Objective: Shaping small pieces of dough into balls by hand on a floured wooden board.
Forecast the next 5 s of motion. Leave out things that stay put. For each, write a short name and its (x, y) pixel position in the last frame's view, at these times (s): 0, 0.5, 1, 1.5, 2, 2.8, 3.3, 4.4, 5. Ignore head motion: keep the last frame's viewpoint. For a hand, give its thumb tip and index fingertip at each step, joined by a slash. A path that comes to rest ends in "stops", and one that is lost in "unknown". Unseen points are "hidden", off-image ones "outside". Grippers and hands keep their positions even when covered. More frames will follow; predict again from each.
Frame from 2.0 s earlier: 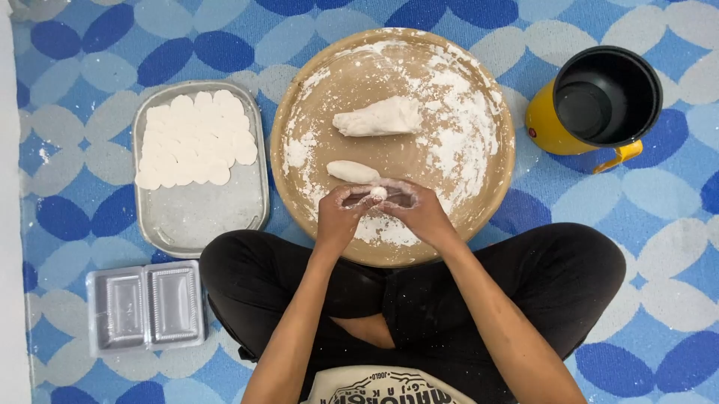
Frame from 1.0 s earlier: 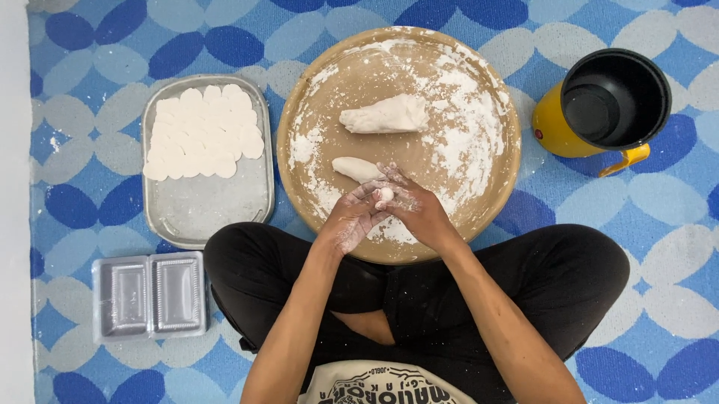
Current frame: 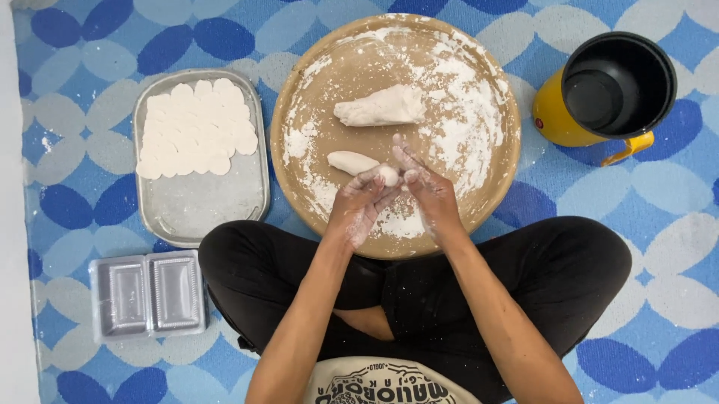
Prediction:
small white piece of dough: (389, 176) (380, 166) (382, 171) (376, 172) (391, 197) (369, 202) (358, 193) hidden hidden
left hand: (379, 179)/(382, 167) (373, 170)/(373, 154) (378, 178)/(378, 165) (374, 171)/(377, 158) (372, 174)/(388, 166) (316, 153)/(379, 142) (296, 143)/(373, 124) (329, 137)/(367, 113) (370, 144)/(386, 123)
right hand: (405, 167)/(394, 151) (390, 183)/(389, 161) (392, 179)/(395, 162) (381, 181)/(384, 162) (394, 147)/(378, 98) (396, 136)/(352, 78) (337, 179)/(339, 102) (368, 161)/(340, 95) (377, 177)/(350, 78)

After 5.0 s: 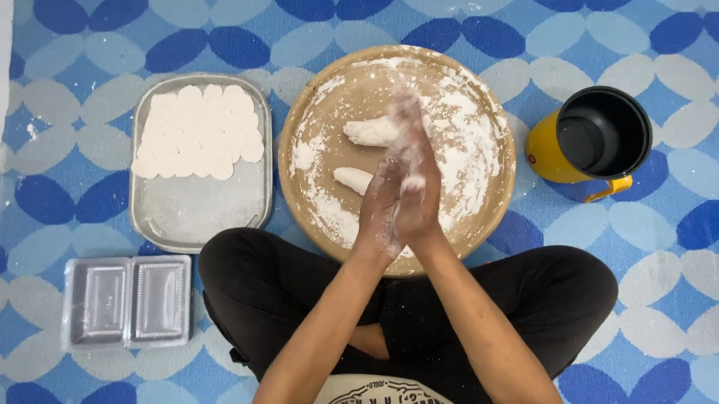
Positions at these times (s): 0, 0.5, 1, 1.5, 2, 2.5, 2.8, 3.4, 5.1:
small white piece of dough: hidden hidden hidden hidden (393, 210) hidden hidden hidden (443, 195)
left hand: (388, 165)/(399, 151) (363, 170)/(401, 151) (337, 193)/(367, 147) (361, 181)/(408, 174) (390, 180)/(388, 157) (374, 188)/(412, 169) (383, 173)/(433, 153) (360, 167)/(419, 140) (333, 201)/(348, 144)
right hand: (428, 180)/(397, 103) (385, 222)/(362, 139) (379, 166)/(388, 104) (386, 160)/(392, 103) (408, 203)/(390, 118) (416, 199)/(401, 109) (420, 162)/(413, 95) (353, 217)/(345, 148) (333, 188)/(349, 131)

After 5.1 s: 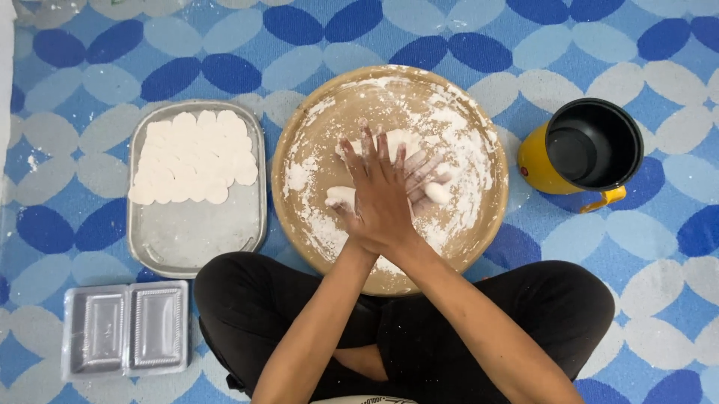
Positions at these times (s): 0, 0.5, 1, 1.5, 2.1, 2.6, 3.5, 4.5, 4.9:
small white piece of dough: (438, 193) (448, 247) hidden hidden (402, 191) (399, 189) (391, 186) (381, 182) (389, 178)
left hand: (326, 204)/(340, 144) (328, 187)/(344, 150) (348, 152)/(352, 147) (375, 182)/(370, 170) (333, 167)/(379, 163) (350, 163)/(368, 159) (375, 170)/(390, 162) (372, 176)/(377, 171) (387, 182)/(385, 176)
right hand: (325, 192)/(337, 133) (329, 181)/(347, 135) (380, 156)/(396, 133) (420, 228)/(426, 213) (406, 201)/(411, 191) (407, 153)/(387, 139) (387, 139)/(404, 95) (388, 197)/(390, 177) (392, 192)/(398, 173)

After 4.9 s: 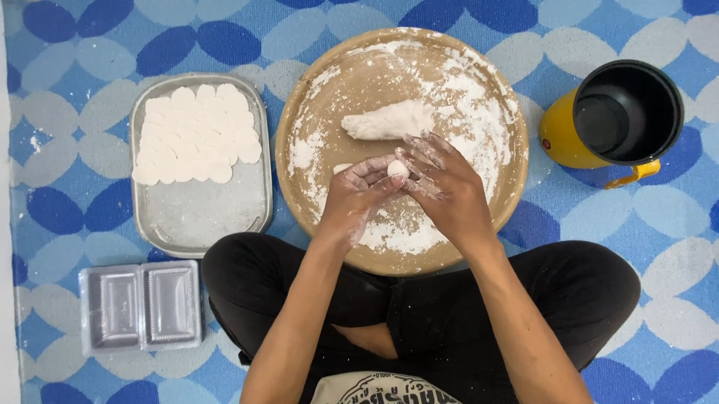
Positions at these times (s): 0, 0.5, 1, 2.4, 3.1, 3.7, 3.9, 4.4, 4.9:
small white piece of dough: (398, 171) (402, 188) (393, 186) (402, 171) (406, 168) (408, 174) stops
left hand: (397, 172)/(396, 163) (402, 190)/(401, 180) (395, 191)/(390, 178) (402, 184)/(385, 161) (399, 177)/(390, 161) (407, 178)/(400, 164) (405, 177)/(397, 164) (403, 176)/(388, 153) (412, 184)/(387, 150)
right hand: (402, 184)/(409, 162) (399, 198)/(405, 176) (398, 199)/(402, 176) (405, 180)/(411, 163) (410, 180)/(417, 166) (407, 184)/(417, 166) (407, 184)/(414, 172) (401, 182)/(411, 165) (404, 177)/(412, 163)

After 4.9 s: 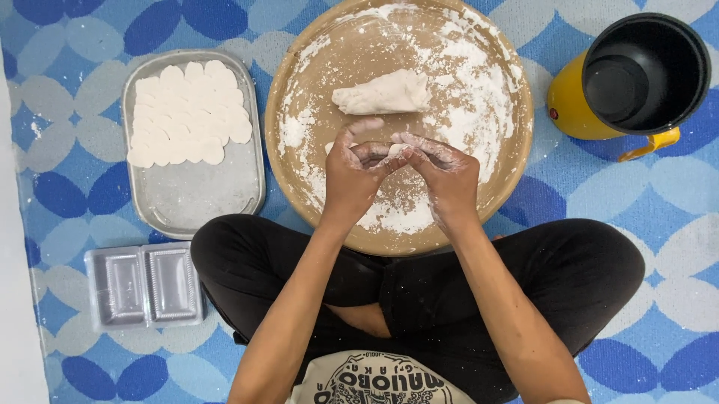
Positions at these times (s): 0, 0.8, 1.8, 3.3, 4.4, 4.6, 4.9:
left hand: (406, 161)/(380, 124) (405, 171)/(385, 122) (390, 154)/(387, 145) (394, 155)/(389, 147) (393, 157)/(382, 141) stops

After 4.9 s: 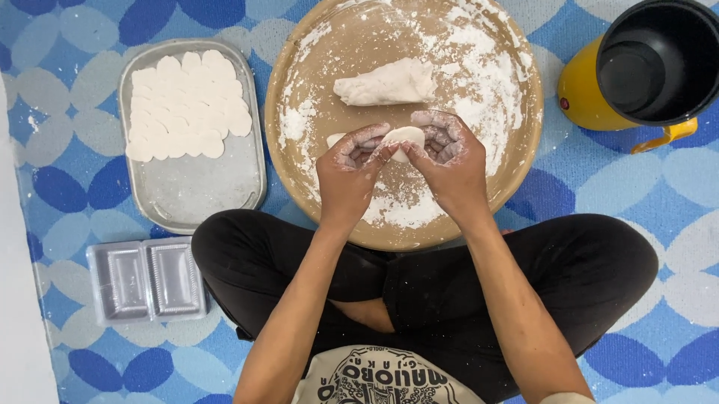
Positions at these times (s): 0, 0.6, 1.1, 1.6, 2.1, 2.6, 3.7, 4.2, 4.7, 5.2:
left hand: (395, 148)/(382, 131) (402, 156)/(385, 133) (392, 150)/(384, 139) (397, 152)/(389, 143) (399, 145)/(388, 122) (404, 163)/(381, 120) (392, 144)/(374, 121) (404, 161)/(388, 141) (391, 147)/(383, 136) (395, 153)/(390, 137)
right hand: (407, 149)/(421, 118) (412, 146)/(421, 119) (401, 153)/(409, 124) (410, 152)/(418, 140) (406, 149)/(412, 140) (412, 139)/(416, 129) (398, 152)/(407, 134) (397, 153)/(411, 130) (401, 157)/(414, 127) (405, 153)/(418, 134)

